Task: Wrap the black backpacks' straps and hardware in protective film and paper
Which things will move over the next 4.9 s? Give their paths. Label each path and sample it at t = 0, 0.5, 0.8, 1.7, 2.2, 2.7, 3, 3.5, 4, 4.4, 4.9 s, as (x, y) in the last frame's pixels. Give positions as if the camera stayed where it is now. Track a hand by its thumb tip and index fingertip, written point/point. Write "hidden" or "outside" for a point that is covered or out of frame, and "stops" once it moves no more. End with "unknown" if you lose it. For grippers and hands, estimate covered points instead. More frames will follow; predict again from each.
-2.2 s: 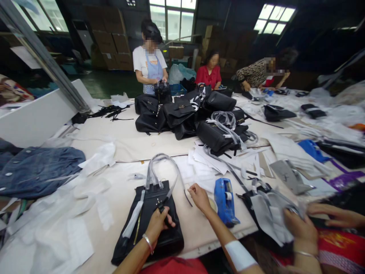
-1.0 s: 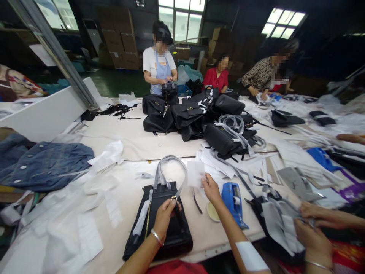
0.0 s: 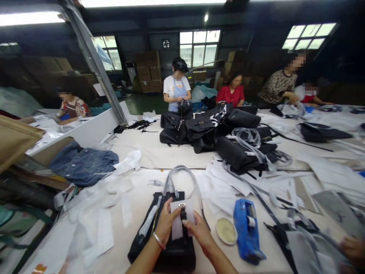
black backpack with film-wrapped straps: (163, 232) (167, 231) (169, 226) (170, 221) (168, 224) (164, 228) (164, 226) (164, 226) (164, 225) (165, 226) (170, 230)
white wrapping paper sheet: (180, 217) (185, 215) (186, 212) (190, 212) (190, 213) (187, 212) (190, 213) (189, 209) (195, 211) (198, 212) (198, 222)
left hand: (178, 207)/(175, 198) (184, 207)/(187, 205) (187, 208)/(188, 202) (192, 205)/(194, 200) (191, 208)/(191, 202) (191, 205)/(192, 203) (192, 206)/(194, 203) (190, 206)/(192, 208) (195, 213)/(197, 212) (195, 217)/(199, 216) (203, 217)/(200, 215)
right hand: (182, 219)/(181, 209) (192, 208)/(191, 201) (189, 204)/(188, 202) (192, 201)/(192, 199) (194, 202)/(191, 201) (192, 203)/(190, 208) (193, 202)/(194, 207) (193, 203)/(193, 207) (197, 207)/(199, 209) (203, 208)/(200, 209) (206, 217)/(202, 206)

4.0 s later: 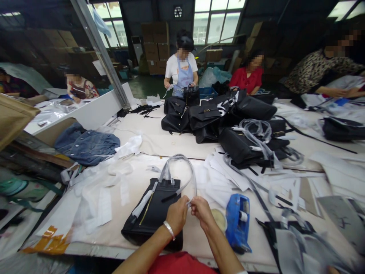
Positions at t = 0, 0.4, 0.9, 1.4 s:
black backpack with film-wrapped straps: (155, 213) (156, 214) (159, 219) (155, 221)
white wrapping paper sheet: (188, 204) (191, 205) (189, 216) (182, 217)
left hand: (187, 206)/(190, 205) (187, 210)/(192, 209) (195, 212)/(193, 209) (189, 212)/(188, 211)
right hand: (191, 201)/(192, 202) (196, 202)/(193, 203) (198, 212)/(195, 201) (246, 237)/(247, 247)

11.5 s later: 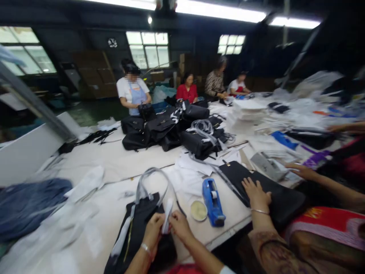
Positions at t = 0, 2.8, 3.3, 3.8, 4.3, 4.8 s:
black backpack with film-wrapped straps: (141, 234) hidden hidden (137, 227) (141, 230) (138, 232)

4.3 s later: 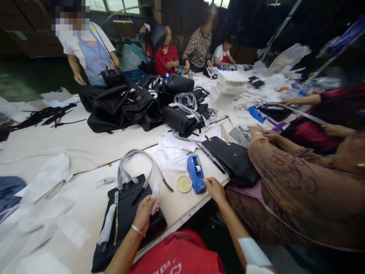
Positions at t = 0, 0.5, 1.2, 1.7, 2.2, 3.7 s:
black backpack with film-wrapped straps: (127, 221) (123, 223) (124, 221) (123, 221) (123, 218) (128, 208)
piece of clear tape: hidden (201, 177) (205, 190) (160, 192) (155, 192) hidden
left hand: (158, 197)/(159, 201) (156, 199)/(157, 203) (157, 198)/(157, 202) (156, 196)/(155, 200) (155, 198)/(155, 199) (149, 187)/(155, 194)
right hand: (206, 180)/(207, 182) (203, 181)/(206, 186) (207, 191)/(209, 195) (165, 195)/(163, 196) (158, 195)/(155, 191) (150, 167)/(155, 161)

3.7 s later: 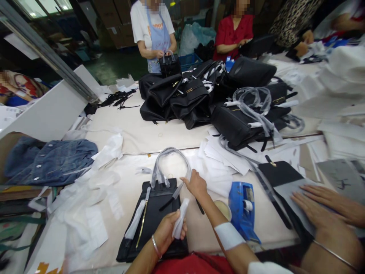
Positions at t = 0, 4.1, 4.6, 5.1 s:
black backpack with film-wrapped straps: (154, 221) (230, 115) stops
black backpack with bare straps: hidden (149, 147) (111, 234) (110, 230)
right hand: (185, 178)/(192, 172) (159, 126)/(161, 125) (117, 209)/(123, 212) (132, 227)/(141, 216)

